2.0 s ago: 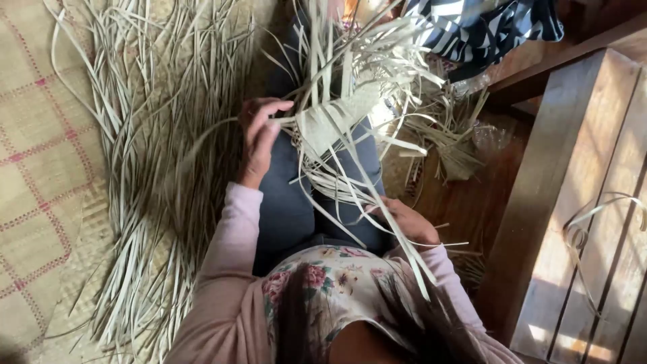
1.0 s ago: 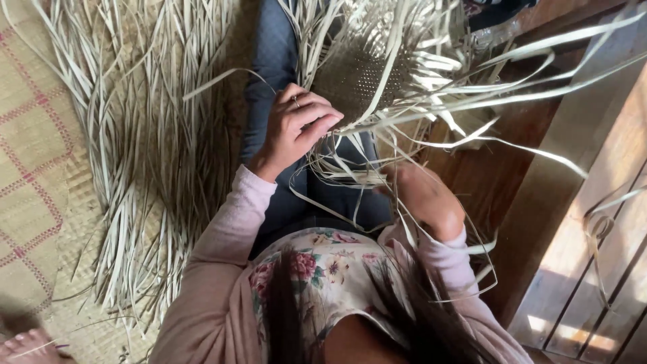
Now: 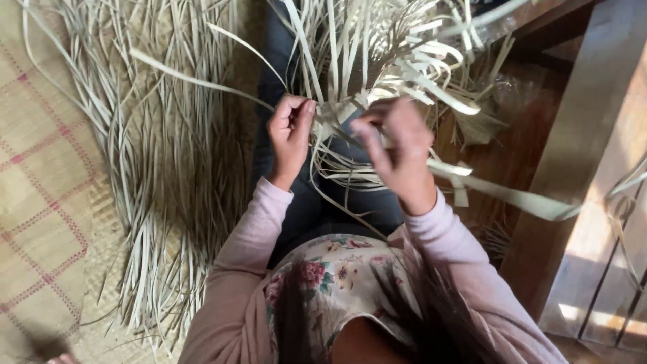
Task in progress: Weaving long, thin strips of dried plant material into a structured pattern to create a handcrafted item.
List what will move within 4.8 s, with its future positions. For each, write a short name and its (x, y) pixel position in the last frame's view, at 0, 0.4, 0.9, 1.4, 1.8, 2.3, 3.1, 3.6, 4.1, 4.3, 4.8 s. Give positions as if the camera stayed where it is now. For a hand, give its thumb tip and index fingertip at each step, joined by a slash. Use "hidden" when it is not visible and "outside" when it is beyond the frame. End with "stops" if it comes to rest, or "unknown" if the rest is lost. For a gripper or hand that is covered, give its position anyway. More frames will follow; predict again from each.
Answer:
partly woven straw basket: (342, 101) (340, 106) (342, 102) (343, 100) (345, 100) (349, 98) (347, 89) (332, 85) (326, 71) (325, 71) (335, 71)
left hand: (311, 104)/(314, 110) (309, 102)/(316, 110) (331, 99)/(325, 111) (327, 106)/(323, 99) (337, 97)/(338, 88) (336, 101)/(337, 93) (323, 82)/(322, 84) (80, 2)/outside (302, 91)/(283, 52) (294, 86)/(243, 40) (331, 102)/(344, 80)
right hand: (354, 124)/(359, 121) (328, 121)/(330, 134) (335, 127)/(356, 81) (343, 139)/(331, 119) (334, 139)/(344, 119) (336, 140)/(339, 115) (341, 143)/(344, 115) (350, 146)/(360, 145) (335, 138)/(327, 103) (340, 139)/(349, 138) (324, 127)/(344, 55)

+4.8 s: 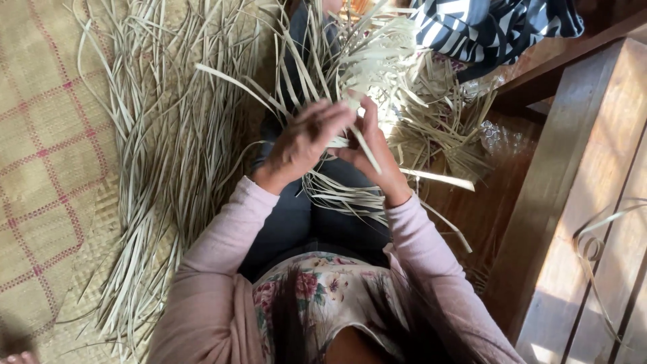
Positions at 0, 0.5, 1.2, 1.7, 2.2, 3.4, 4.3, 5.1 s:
partly woven straw basket: (344, 106) (344, 110) (332, 115) stops
left hand: (338, 132)/(351, 114) (343, 107)/(331, 89) (320, 107)/(322, 104) (321, 102)/(321, 107) (329, 97)/(332, 95) (331, 93)/(337, 77) (301, 63)/(302, 55) (309, 66)/(312, 53)
right hand: (330, 153)/(353, 94) (330, 157)/(335, 119) (342, 93)/(341, 87) (341, 105)/(334, 99) (347, 101)/(346, 97) (354, 96)/(356, 99) (363, 101)/(357, 92) (371, 95)/(357, 88)

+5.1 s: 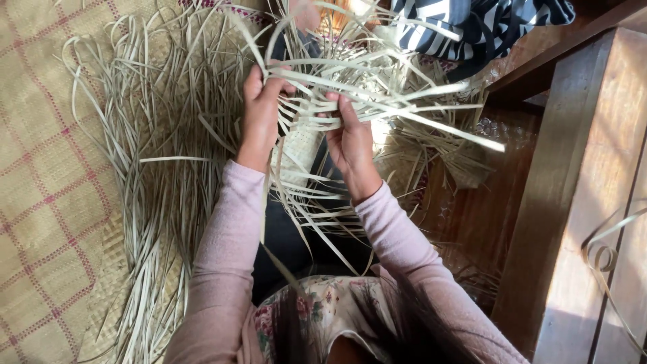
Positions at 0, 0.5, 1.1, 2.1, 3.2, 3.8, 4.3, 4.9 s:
partly woven straw basket: (308, 121) (308, 124) (313, 125) (305, 126) (325, 116) (324, 127) (321, 131) (332, 137)
left hand: (281, 78)/(282, 66) (315, 84)/(314, 70) (312, 84)/(314, 72) (124, 49)/(127, 51) (332, 70)/(320, 90) (337, 67)/(327, 97) (350, 92)/(327, 107) (367, 92)/(365, 100)
right hand: (346, 99)/(331, 94) (338, 104)/(332, 91) (342, 84)/(332, 70) (357, 131)/(349, 132) (385, 164)/(376, 175) (328, 130)/(331, 133) (321, 156)/(320, 149) (324, 212)/(341, 137)

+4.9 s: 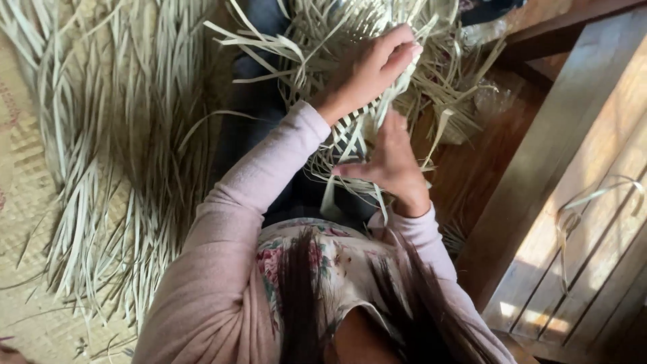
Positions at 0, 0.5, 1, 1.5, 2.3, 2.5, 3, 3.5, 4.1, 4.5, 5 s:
partly woven straw basket: (359, 91) (365, 81) (340, 109) (330, 105) (335, 58) (327, 90) (344, 100) (331, 90) (343, 109) (350, 120) (350, 103)
left hand: (413, 46)/(408, 55) (412, 59)/(406, 53) (371, 90)/(364, 47) (266, 132)/(313, 83) (282, 33)/(294, 8) outside (339, 92)/(335, 66) (304, 77)/(306, 79) (326, 99)/(329, 105) (335, 107)/(333, 109) (329, 104)/(329, 111)
right hand: (333, 176)/(370, 95) (350, 173)/(375, 81) (334, 159)/(348, 111) (331, 152)/(347, 114) (357, 113)/(350, 82) (348, 123)/(342, 96) (349, 127)/(342, 120) (360, 163)/(363, 117) (362, 103)/(352, 92) (351, 98)/(344, 91) (339, 121)/(342, 116)

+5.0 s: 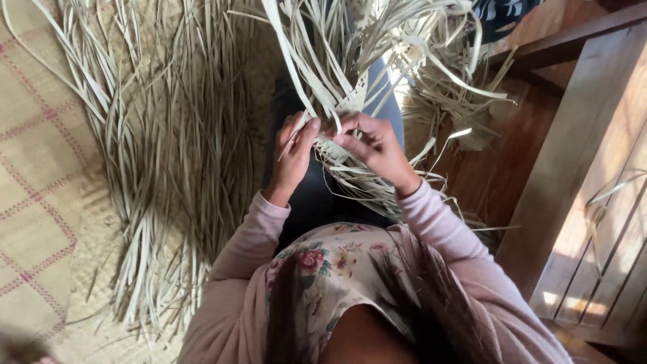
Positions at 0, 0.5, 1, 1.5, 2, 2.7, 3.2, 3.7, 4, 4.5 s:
partly woven straw basket: (339, 121) (333, 121) (348, 118) (340, 119) (330, 114) (323, 125) (324, 122) (321, 125) (322, 124) (321, 114)
left hand: (321, 125)/(323, 131) (325, 120)/(318, 117) (316, 125)/(319, 129) (321, 118)/(320, 118) (320, 111)/(316, 112) (324, 116)/(318, 107) (310, 103)/(311, 99) (309, 111)/(300, 103) (317, 121)/(321, 96) (306, 90)/(295, 80)
right hand: (331, 138)/(333, 133) (328, 132)/(333, 124) (325, 123)/(326, 111) (338, 121)/(339, 127) (323, 129)/(332, 139) (323, 125)/(334, 123) (323, 112)/(326, 106) (309, 125)/(327, 88) (312, 125)/(330, 87) (337, 108)/(346, 90)

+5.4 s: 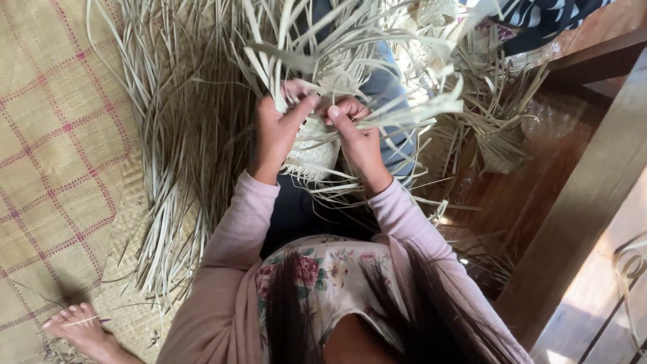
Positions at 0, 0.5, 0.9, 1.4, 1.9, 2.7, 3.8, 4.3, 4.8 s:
partly woven straw basket: (318, 131) (320, 136) (320, 137) (319, 140) (319, 140) (315, 139) (313, 143) (326, 142) (316, 143)
left hand: (320, 104)/(312, 86) (316, 111)/(312, 102) (321, 113)/(301, 91) (321, 112)/(304, 91) (324, 114)/(313, 103) (316, 114)/(319, 106) (302, 106)/(293, 84) (307, 103)/(287, 76) (309, 100)/(296, 85)
right hand: (333, 105)/(335, 116) (314, 123)/(333, 109) (322, 116)/(332, 110) (321, 117)/(330, 112) (339, 104)/(345, 102) (331, 107)/(336, 101) (323, 105)/(320, 103) (322, 98)/(314, 88) (310, 107)/(312, 115)

